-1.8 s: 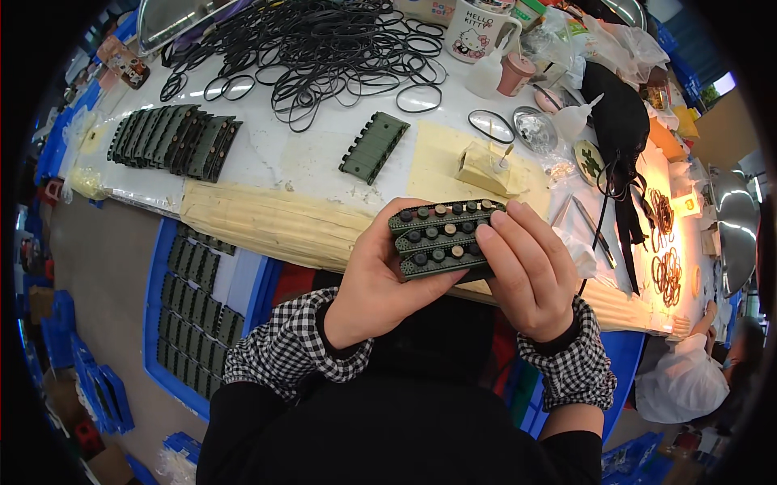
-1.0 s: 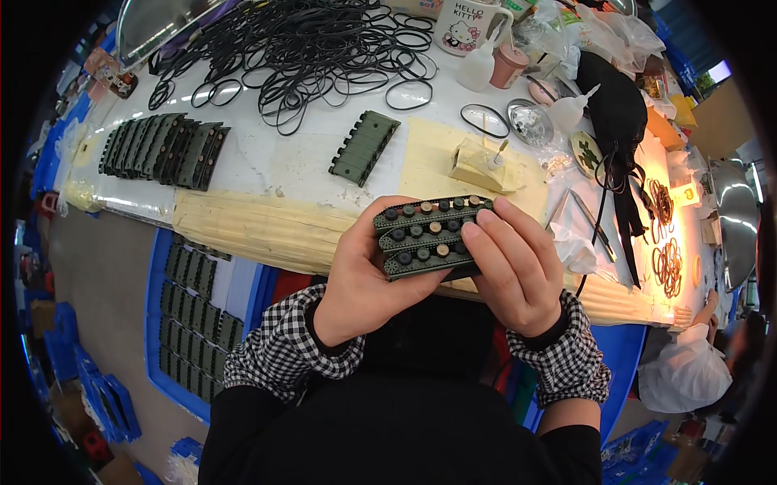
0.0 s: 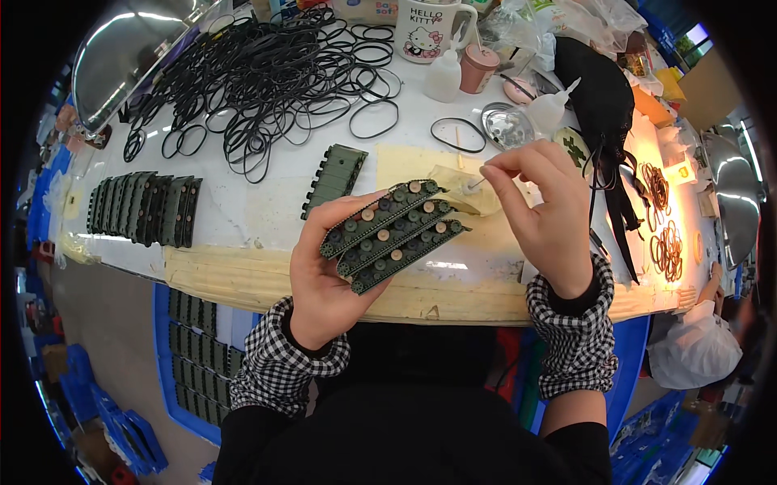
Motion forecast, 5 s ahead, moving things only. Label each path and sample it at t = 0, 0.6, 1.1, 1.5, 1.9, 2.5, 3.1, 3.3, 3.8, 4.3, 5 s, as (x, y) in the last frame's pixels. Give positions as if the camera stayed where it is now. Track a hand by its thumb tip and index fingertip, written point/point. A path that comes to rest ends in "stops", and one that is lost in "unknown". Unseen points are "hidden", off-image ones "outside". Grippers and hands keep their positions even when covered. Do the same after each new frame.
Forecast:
stack of three green toy tank chassis: (393, 233) (409, 236) (409, 235) (402, 232) (396, 224) (403, 231) (401, 226) (400, 223) (401, 228) (400, 228) (392, 219)
thin glue applicator needle: (481, 181) (460, 200) (456, 204) (493, 180) (501, 185) (427, 220) (490, 183) (480, 183) (414, 227) (409, 227) (486, 176)
left hand: (393, 265)/(369, 199) (413, 264)/(394, 205) (415, 262)/(394, 206) (408, 259)/(388, 200) (400, 252)/(373, 192) (409, 256)/(393, 197) (406, 254)/(386, 194) (401, 249)/(379, 192) (411, 253)/(392, 196) (411, 254)/(393, 197) (401, 246)/(378, 189)
right hand: (493, 173)/(502, 166) (489, 199)/(485, 189) (475, 198)/(478, 192) (517, 173)/(519, 171) (527, 178)/(538, 182) (443, 208)/(450, 207) (515, 171)/(520, 174) (499, 170)/(504, 172) (425, 211)/(434, 209) (418, 211)/(429, 211) (508, 169)/(519, 170)

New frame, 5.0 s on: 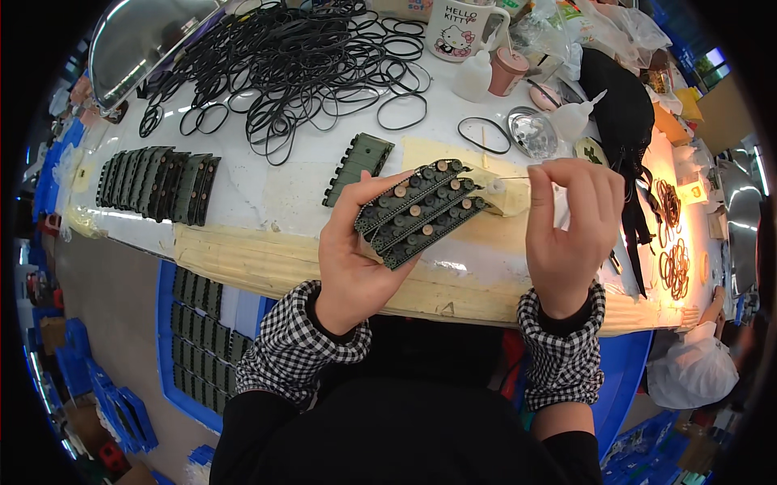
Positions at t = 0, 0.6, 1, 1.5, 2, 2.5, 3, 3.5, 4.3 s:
thin glue applicator needle: (516, 177) (429, 227) (502, 206) (530, 192) (494, 202) (486, 207) (521, 187) (529, 195) (460, 230)
left hand: (424, 240)/(406, 181) (430, 245)/(418, 187) (424, 243)/(409, 185) (417, 239)/(390, 175) (419, 245)/(399, 183) (419, 240)/(396, 182) (417, 246)/(393, 181) (410, 245)/(385, 182) (423, 249)/(403, 186)
right hand: (536, 173)/(547, 175) (431, 217)/(446, 215) (510, 188)/(516, 192) (550, 185)/(563, 192) (520, 189)/(510, 185) (504, 194)/(499, 193) (551, 177)/(549, 178) (553, 187)/(564, 194) (474, 216)/(484, 217)

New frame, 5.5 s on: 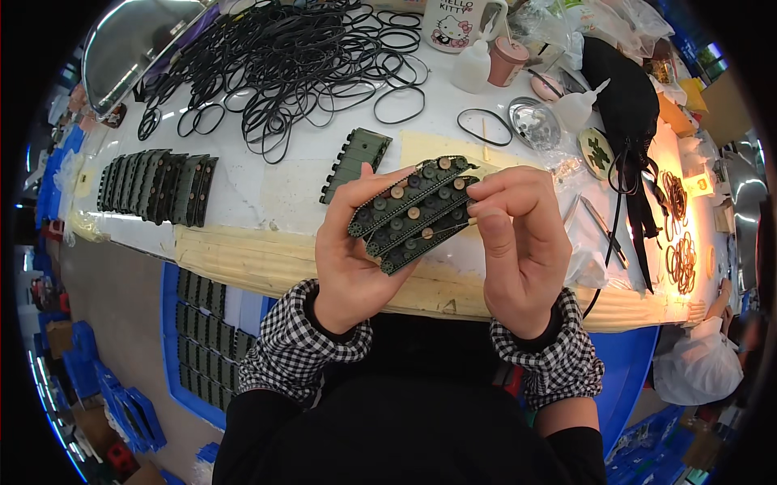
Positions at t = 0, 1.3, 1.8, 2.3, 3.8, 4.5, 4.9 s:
stack of three green toy tank chassis: (415, 213) (426, 205) (426, 206) (415, 197) (408, 197) (411, 249) (453, 248)
thin glue applicator needle: (453, 226) (459, 236) (441, 233) (511, 180) (515, 176) hidden hidden
left hand: (424, 244)/(401, 180) (436, 234)/(407, 171) (435, 234)/(407, 173) (424, 228)/(390, 164) (418, 232)/(383, 168) (393, 263)/(407, 215) (430, 313)/(424, 196)
right hand: (470, 211)/(479, 212) (471, 220)/(483, 220) (457, 219)/(472, 217) (529, 171)/(538, 174) (534, 168)/(549, 171) (461, 238)/(422, 166) (424, 299)/(471, 151)

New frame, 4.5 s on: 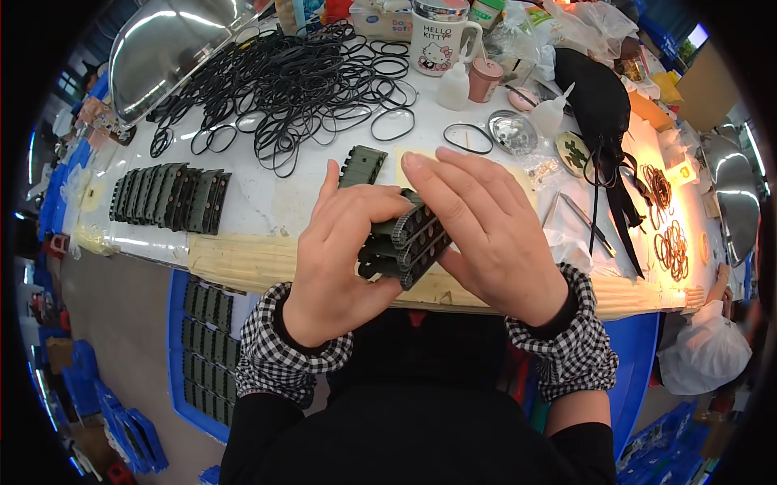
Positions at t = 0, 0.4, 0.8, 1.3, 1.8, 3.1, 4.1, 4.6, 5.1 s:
stack of three green toy tank chassis: (407, 238) (441, 230) (399, 226) (416, 243) (407, 225) (411, 219) (409, 216) (407, 214) (411, 219)
thin glue applicator needle: hidden hidden hidden hidden (492, 174) (491, 175) (501, 174) (489, 199) (504, 171)
left hand: (392, 256)/(402, 206) (426, 292)/(415, 190) (391, 246)/(387, 192) (402, 277)/(393, 193) (397, 246)/(398, 190) (408, 246)/(401, 187) (407, 242)/(397, 183) (407, 239)/(395, 177) (405, 245)/(403, 188)
right hand: (451, 230)/(411, 162) (420, 281)/(447, 146) (451, 258)/(447, 168) (465, 258)/(450, 206) (513, 199)/(534, 144) (503, 170)/(511, 168) (519, 166)/(528, 170) (505, 179)/(511, 185) (524, 165)/(529, 171)

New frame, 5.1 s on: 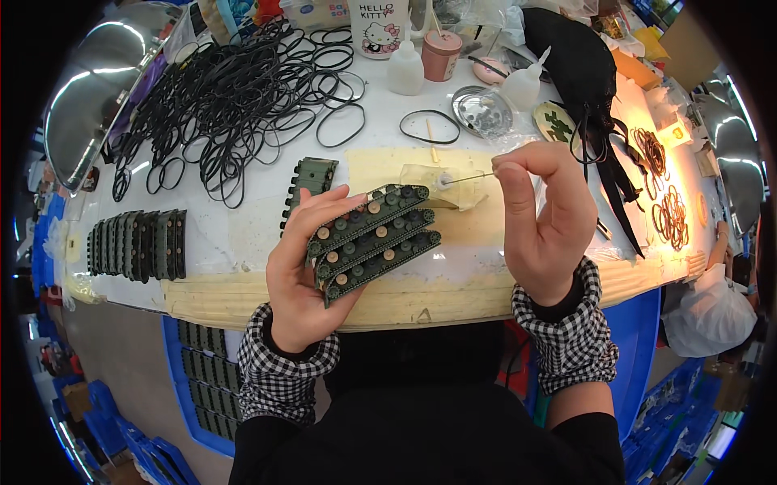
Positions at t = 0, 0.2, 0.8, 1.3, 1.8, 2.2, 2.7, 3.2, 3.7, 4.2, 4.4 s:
thin glue applicator needle: (471, 177) (461, 183) (448, 184) (466, 179) (453, 200) (452, 200) (466, 197) (444, 212) (460, 175) (440, 196) (429, 196)
left hand: (370, 268)/(355, 207) (375, 273)/(367, 213) (374, 273)/(370, 215) unknown
right hand: (497, 163)/(505, 169) (494, 159)/(482, 167) (486, 160)/(474, 164) (483, 168)/(495, 173) (480, 184)/(474, 189) (476, 185)/(473, 189) (484, 187)/(491, 189) (472, 198)/(467, 198) (480, 166)/(489, 173) (459, 180)/(458, 176) (451, 180)/(448, 180)

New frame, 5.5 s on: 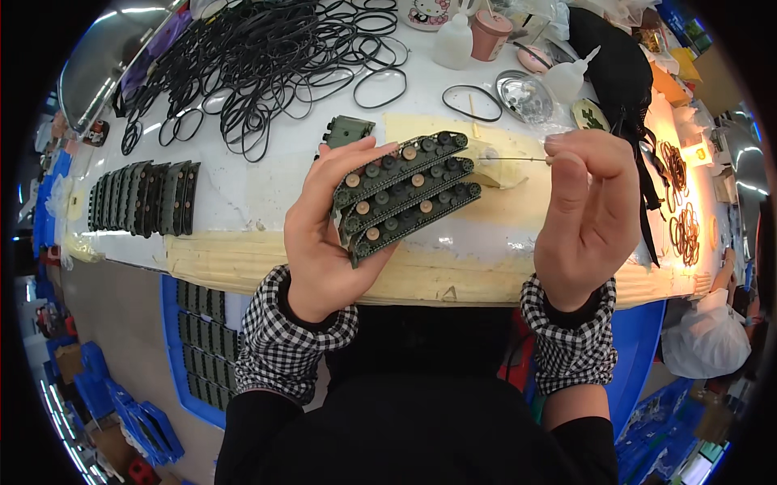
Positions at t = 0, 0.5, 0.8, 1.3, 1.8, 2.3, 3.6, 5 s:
stack of three green toy tank chassis: (404, 194) (412, 199) (411, 201) (396, 190) (402, 195) (403, 196) (417, 215) (407, 208)
thin glue applicator needle: (517, 159) (477, 165) (475, 168) (499, 155) (470, 184) (478, 181) (444, 170) (436, 190)
left hand: (396, 227)/(385, 155) (404, 232)/(395, 158) (402, 234)/(391, 161) (393, 226)/(375, 156) (393, 228)/(383, 157) (400, 227)/(378, 155) (409, 243)/(415, 176) (408, 235)/(403, 168)
right hand: (542, 149)/(552, 150) (499, 154)/(493, 145) (499, 154)/(491, 147) (519, 147)/(530, 149) (488, 171)/(488, 167) (499, 167)/(503, 168) (465, 158)/(474, 158) (452, 175)/(464, 176)

